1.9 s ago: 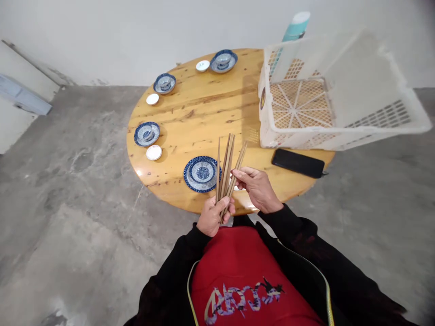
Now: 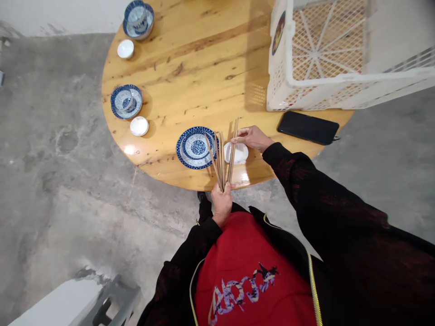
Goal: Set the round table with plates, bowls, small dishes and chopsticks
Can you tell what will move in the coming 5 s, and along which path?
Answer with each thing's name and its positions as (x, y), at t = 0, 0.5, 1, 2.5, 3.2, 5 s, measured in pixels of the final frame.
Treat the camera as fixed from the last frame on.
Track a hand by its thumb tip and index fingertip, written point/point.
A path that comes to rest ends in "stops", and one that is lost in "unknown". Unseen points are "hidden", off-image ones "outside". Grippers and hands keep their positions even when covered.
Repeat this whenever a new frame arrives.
pair of wooden chopsticks: hidden hidden hidden (137, 148) (145, 135) (144, 129)
pair of wooden chopsticks: (219, 162) (221, 162) (208, 167) (112, 157) (117, 140) (103, 137)
left hand: (229, 181)/(231, 187) (229, 180)/(229, 185) (216, 188)/(221, 197) (118, 171)/(125, 174) (124, 151)/(127, 158) (106, 143)/(118, 148)
right hand: (227, 143)/(240, 142) (228, 143)/(238, 141) (242, 137)/(243, 143) (126, 138)/(140, 144) (136, 125)/(145, 133) (147, 112)/(153, 119)

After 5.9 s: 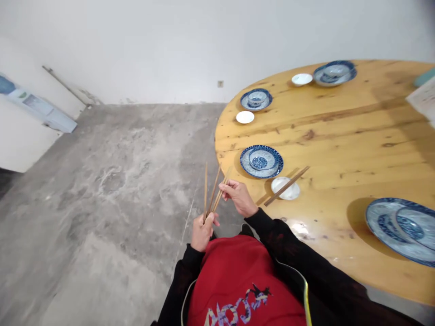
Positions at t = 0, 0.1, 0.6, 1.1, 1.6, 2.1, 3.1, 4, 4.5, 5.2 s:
pair of wooden chopsticks: (220, 194) (213, 191) (216, 158) (224, 135) (239, 120) (247, 113) stops
pair of wooden chopsticks: (207, 194) (198, 191) (188, 159) (198, 130) (220, 106) (227, 104) (229, 108) (220, 98) (219, 102) (210, 84)
left hand: (216, 210)/(218, 218) (205, 208)/(208, 217) (193, 169)/(196, 176) (203, 137)/(202, 142) (219, 114)/(216, 121) (226, 108)/(223, 115) (229, 112)/(227, 118) (221, 105)/(220, 111) (217, 108)/(216, 118) (202, 87)/(202, 99)
right hand: (216, 184)/(223, 191) (209, 183)/(215, 188) (216, 145)/(219, 153) (227, 118)/(227, 125) (250, 108)/(251, 118) (258, 103)/(258, 109) (260, 104)/(261, 112) (269, 116)/(267, 116) (231, 105)/(228, 111) (210, 83)/(209, 91)

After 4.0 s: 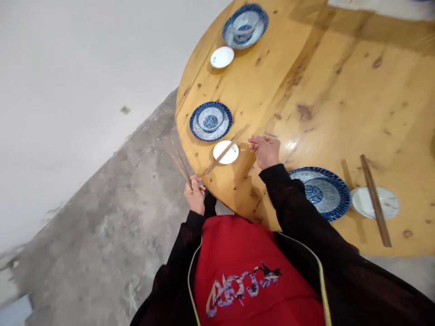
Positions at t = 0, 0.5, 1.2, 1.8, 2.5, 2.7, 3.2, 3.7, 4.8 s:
pair of wooden chopsticks: (181, 166) (196, 182) (152, 165) (160, 119) (198, 67) (203, 59) (223, 50) (227, 53) (226, 55)
left hand: (195, 175)/(198, 177) (209, 196)/(212, 197) (151, 185)/(163, 188) (149, 134)/(159, 145) (175, 69)/(179, 87) (182, 59)/(184, 77) (204, 50)/(200, 56) (207, 51)/(204, 56) (208, 55)/(207, 59)
right hand: (254, 135)/(255, 138) (222, 180)/(221, 182) (159, 173)/(164, 176) (150, 114)/(157, 127) (189, 58)/(190, 76) (198, 49)/(200, 66) (238, 47)/(238, 52) (242, 55)/(241, 54) (245, 52)/(242, 56)

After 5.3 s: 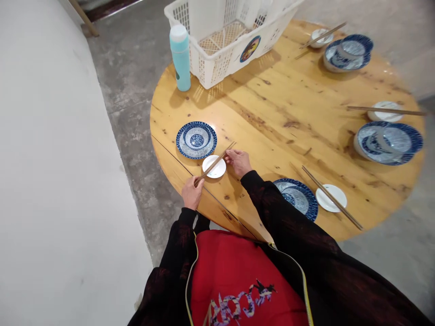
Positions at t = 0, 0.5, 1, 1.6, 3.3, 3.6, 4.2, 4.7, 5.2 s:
pair of wooden chopsticks: (332, 197) (332, 197) (327, 190) (325, 188) (354, 203) (354, 203) (340, 195) (337, 195) (355, 202)
left hand: (202, 180)/(202, 181) (187, 183)/(184, 181) (189, 202)/(189, 200) (197, 209)/(196, 206) (197, 212)/(197, 210) (200, 217)/(201, 216) (204, 220)/(203, 217) (205, 219)/(205, 219) (209, 221)/(208, 223)
right hand: (223, 150)/(228, 153) (237, 147)/(240, 155) (316, 167)/(312, 159) (303, 171)/(301, 166) (387, 185)/(384, 177) unknown

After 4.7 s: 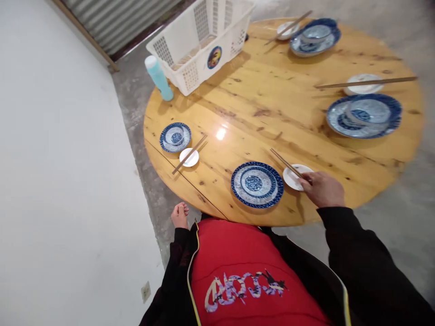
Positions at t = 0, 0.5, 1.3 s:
pair of wooden chopsticks: (298, 174) (295, 174) (312, 185)
right hand: (298, 179)/(299, 181) (299, 180)/(299, 180) (246, 210)/(237, 207)

